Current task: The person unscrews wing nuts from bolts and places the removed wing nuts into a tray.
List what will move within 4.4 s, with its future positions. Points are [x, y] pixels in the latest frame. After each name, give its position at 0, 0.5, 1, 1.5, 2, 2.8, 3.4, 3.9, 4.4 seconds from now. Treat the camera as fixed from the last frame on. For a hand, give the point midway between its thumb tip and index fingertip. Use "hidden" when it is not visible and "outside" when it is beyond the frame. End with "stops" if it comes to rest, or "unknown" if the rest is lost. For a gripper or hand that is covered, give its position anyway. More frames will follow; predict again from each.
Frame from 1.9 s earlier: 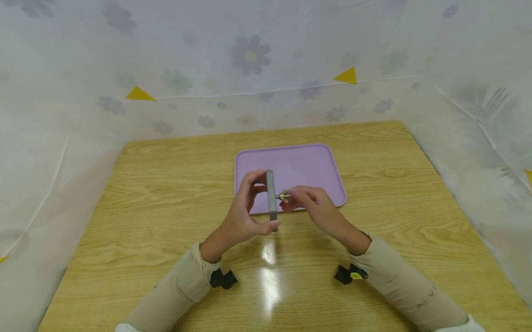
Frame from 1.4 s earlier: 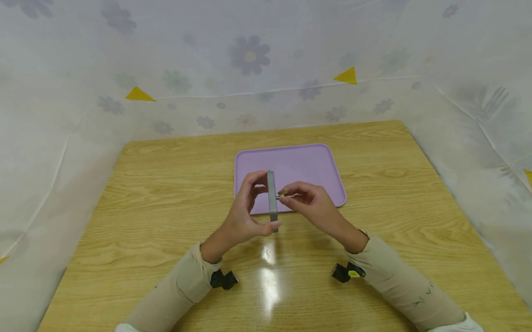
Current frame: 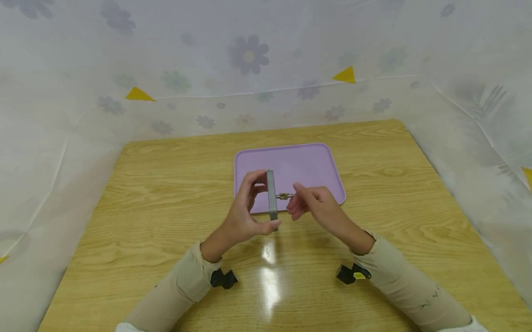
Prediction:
right hand: [296, 197] [285, 197] [286, 198] [299, 190] [290, 192] [287, 198] [286, 204] [285, 198] [288, 207]

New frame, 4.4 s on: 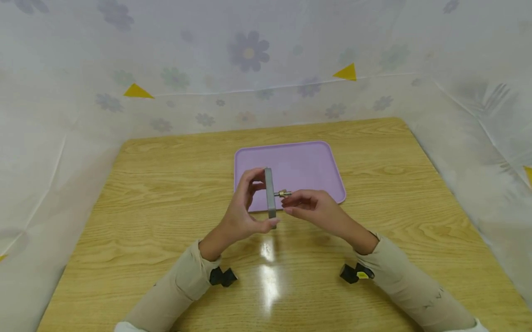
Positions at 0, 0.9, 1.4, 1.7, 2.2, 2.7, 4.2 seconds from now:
right hand: [288, 206] [287, 198] [292, 202] [289, 196] [287, 199] [294, 191] [290, 197]

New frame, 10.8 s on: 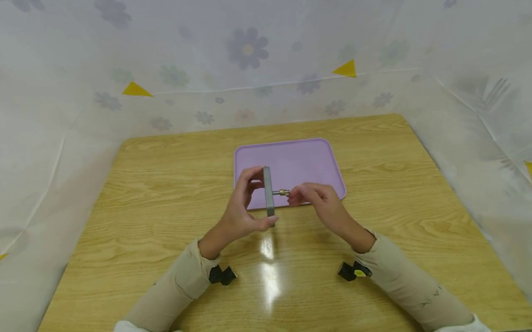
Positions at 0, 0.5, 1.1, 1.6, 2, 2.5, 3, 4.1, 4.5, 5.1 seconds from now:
right hand: [297, 191] [285, 195] [294, 187] [290, 194] [287, 195] [293, 189] [290, 193] stops

